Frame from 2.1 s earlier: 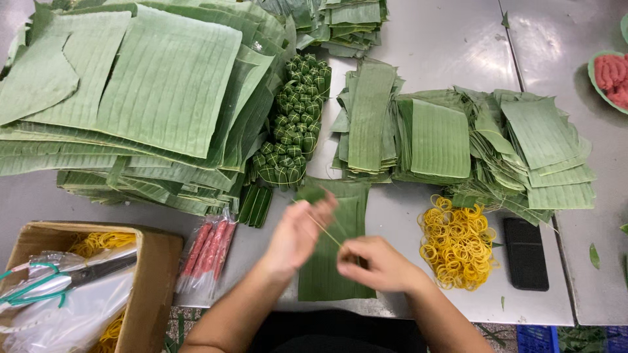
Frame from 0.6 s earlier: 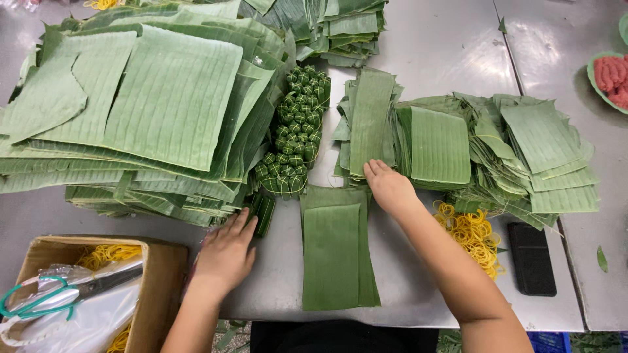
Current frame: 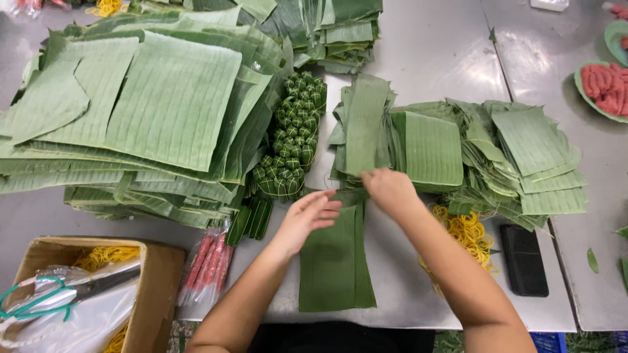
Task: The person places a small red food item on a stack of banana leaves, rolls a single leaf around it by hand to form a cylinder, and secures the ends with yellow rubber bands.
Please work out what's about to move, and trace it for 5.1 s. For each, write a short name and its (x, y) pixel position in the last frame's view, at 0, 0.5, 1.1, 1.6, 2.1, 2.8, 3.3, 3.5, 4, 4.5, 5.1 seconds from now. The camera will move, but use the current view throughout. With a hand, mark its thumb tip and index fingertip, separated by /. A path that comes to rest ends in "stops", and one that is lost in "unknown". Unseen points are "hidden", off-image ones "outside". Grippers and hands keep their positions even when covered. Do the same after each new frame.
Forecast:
narrow banana leaf strip: (365, 127) (374, 220) (333, 288) (330, 256) (333, 243) (334, 242) (334, 242) (334, 242) (331, 239) (332, 238) (337, 227)
wrapped red meat stick: hidden hidden hidden hidden (211, 251) (309, 262) (330, 267) (330, 270) (331, 276) hidden hidden
left hand: (323, 200)/(334, 194) (352, 243)/(365, 238) (351, 277)/(352, 270) (310, 265)/(295, 238) (202, 254)/(186, 241) (311, 264)/(310, 256) (309, 261)/(320, 269) (315, 269)/(305, 271) (323, 291)/(327, 267) (322, 265)/(323, 259) (329, 250)/(329, 243)
right hand: (374, 187)/(367, 178) (392, 206)/(386, 200) (342, 255)/(357, 253) (365, 269)/(353, 257) (331, 285)/(318, 268) (336, 274)/(328, 261) (351, 267)/(355, 282) (347, 272)/(361, 278) (338, 289)/(333, 271) (338, 267)/(336, 258) (342, 255)/(340, 243)

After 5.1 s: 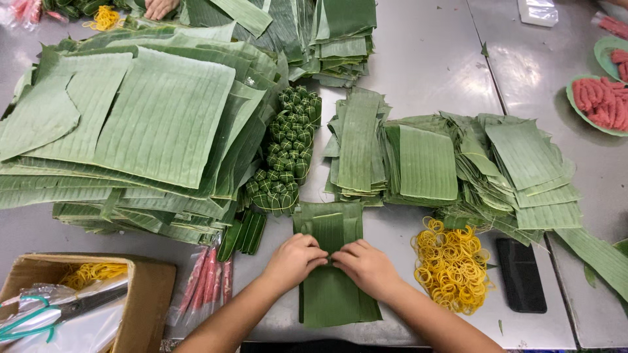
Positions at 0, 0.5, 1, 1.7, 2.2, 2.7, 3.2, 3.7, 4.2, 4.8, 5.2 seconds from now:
narrow banana leaf strip: (331, 240) (327, 231) (329, 259) (335, 258) (332, 262) hidden hidden hidden hidden hidden hidden
banana leaf wrapper: (330, 279) (330, 279) (333, 276) (334, 275) (332, 275) (327, 256) (326, 237) (327, 216) (331, 257) (340, 287) (350, 271)
left hand: (324, 263)/(324, 256) (323, 247)/(320, 240) (323, 332)/(333, 309) (327, 263)/(325, 258) (325, 279)/(325, 267) (325, 261)/(321, 249) (321, 241)/(322, 226) (328, 222)/(325, 200) (342, 255)/(339, 223) (351, 269)/(357, 251) (355, 291)/(354, 245)
right hand: (337, 268)/(335, 256) (338, 256)/(331, 243) (339, 283)/(335, 264) (340, 281)/(339, 264) (335, 281)/(336, 267) (334, 258)/(333, 247) (339, 243)/(330, 226) (340, 222)/(338, 196) (338, 276)/(349, 235) (342, 306)/(348, 259) (351, 285)/(348, 254)

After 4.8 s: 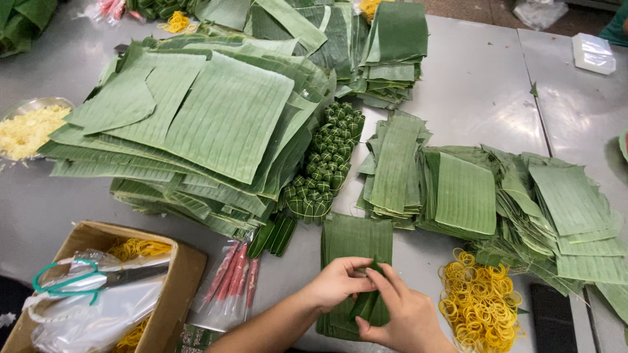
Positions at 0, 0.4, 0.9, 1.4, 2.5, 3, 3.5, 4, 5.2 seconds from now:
banana leaf wrapper: (368, 294) (380, 276) (386, 302) (391, 289) (395, 286) (348, 258) (354, 254) (349, 250) (384, 233)
yellow rubber band: hidden hidden hidden hidden (461, 283) (394, 259) (357, 268) (351, 261) (384, 232)
left hand: (374, 284)/(382, 268) (378, 304)/(382, 260) (372, 293)/(388, 305) (374, 311)/(395, 261) (386, 319)/(393, 255) (333, 271)/(355, 240) (340, 267)/(361, 239) (357, 285)/(352, 228) (383, 268)/(385, 204)
right hand: (362, 319)/(375, 271) (376, 297)/(377, 266) (372, 299)/(371, 288) (395, 263)/(385, 259) (460, 284)/(459, 280) (400, 250)/(392, 259) (365, 271)/(368, 273) (364, 298)/(363, 298) (387, 238)/(375, 218)

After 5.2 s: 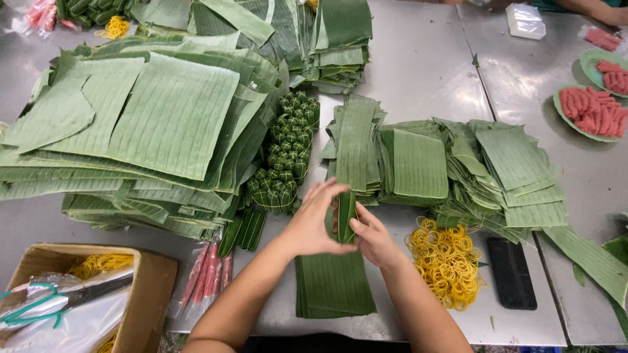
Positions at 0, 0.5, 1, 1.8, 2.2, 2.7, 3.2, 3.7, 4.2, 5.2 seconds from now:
banana leaf wrapper: (345, 217) (267, 247) (226, 235) stops
yellow rubber band: (348, 216) (269, 247) hidden hidden hidden hidden hidden hidden hidden hidden
narrow banana leaf strip: (354, 143) (354, 143) (347, 140) (324, 198) (331, 215) (331, 211) (305, 207) (311, 238) (299, 235) (340, 228)
pale banana leaf strip: hidden hidden hidden (353, 138) (333, 164) (342, 162) (299, 192) (313, 200) (316, 207) (345, 191)
dark banana leaf strip: hidden hidden hidden hidden hidden hidden (385, 124) (351, 176) (350, 164) (360, 209)
left hand: (350, 251)/(346, 188) (267, 274)/(263, 217) (308, 226)/(306, 204) (318, 200)/(322, 192) (324, 180)/(333, 177) (327, 182)/(339, 177) (295, 200)/(303, 190) (305, 194)/(306, 188) (313, 211)/(313, 200) (346, 234)/(338, 197)
right hand: (353, 221)/(341, 203) (335, 192)/(338, 182) (347, 185)/(354, 189) (349, 174)/(360, 181) (326, 209)/(334, 211) (369, 159)/(364, 158) (395, 120)/(398, 120) (325, 214)/(345, 220) (362, 190)/(363, 179) (365, 214)/(361, 201)

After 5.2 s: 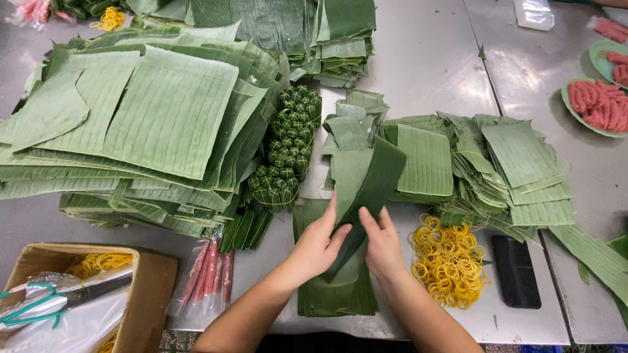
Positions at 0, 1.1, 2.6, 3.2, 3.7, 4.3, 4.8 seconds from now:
narrow banana leaf strip: (345, 226) (353, 223) (329, 288) (332, 245) stops
pale banana leaf strip: (349, 186) (360, 198) (331, 286) (332, 243) stops
dark banana leaf strip: (365, 204) (333, 188) (331, 284) (332, 240) stops
wrapped red meat stick: hidden hidden hidden (205, 254) (291, 260) (329, 251) (333, 257)
left hand: (350, 230)/(342, 192) (337, 217)/(342, 206) (329, 284)/(324, 279) (205, 257)/(191, 260) (298, 264)/(293, 262) (308, 242)/(308, 249) (320, 256)/(312, 256)
right hand: (370, 209)/(365, 196) (385, 215)/(369, 210) (340, 267)/(340, 256) (334, 279)/(321, 265) (334, 271)/(325, 255) (350, 260)/(349, 266) (349, 259)/(359, 262)

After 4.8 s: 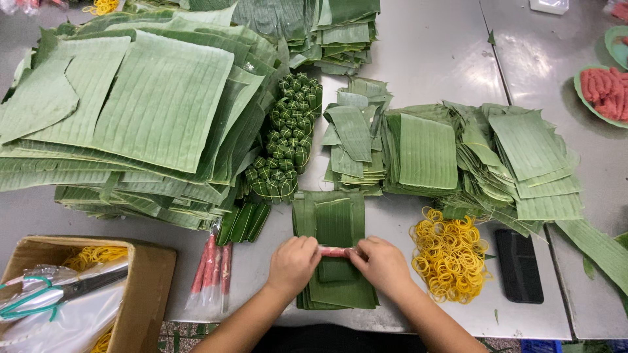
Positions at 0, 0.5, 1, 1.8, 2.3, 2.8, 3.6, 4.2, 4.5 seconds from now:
narrow banana leaf strip: (334, 237) (333, 232) (333, 223) (331, 216) (330, 256) (339, 246) hidden hidden hidden
pale banana leaf strip: (334, 235) (333, 231) (333, 223) (331, 216) (330, 256) hidden hidden hidden hidden
dark banana leaf strip: (334, 233) (333, 229) (335, 223) (331, 218) (330, 256) (339, 246) hidden hidden hidden
banana leaf wrapper: (336, 260) (336, 260) (336, 260) (342, 252) (337, 257) (341, 253) (337, 241) (335, 214) (336, 206)
left hand: (320, 251)/(312, 251) (333, 257)/(333, 251) (332, 248)/(327, 239) (341, 298)/(341, 280) (330, 293)/(333, 283) (337, 252)/(333, 245) (331, 249)/(333, 234) (329, 218)/(326, 205) (328, 210)/(327, 189)
right hand: (350, 253)/(360, 256) (342, 259)/(339, 248) (340, 249)/(340, 238) (342, 233)/(341, 219) (354, 294)/(345, 265) (343, 272)/(342, 252) (343, 246)/(343, 231) (347, 221)/(340, 206) (339, 212)/(339, 192)

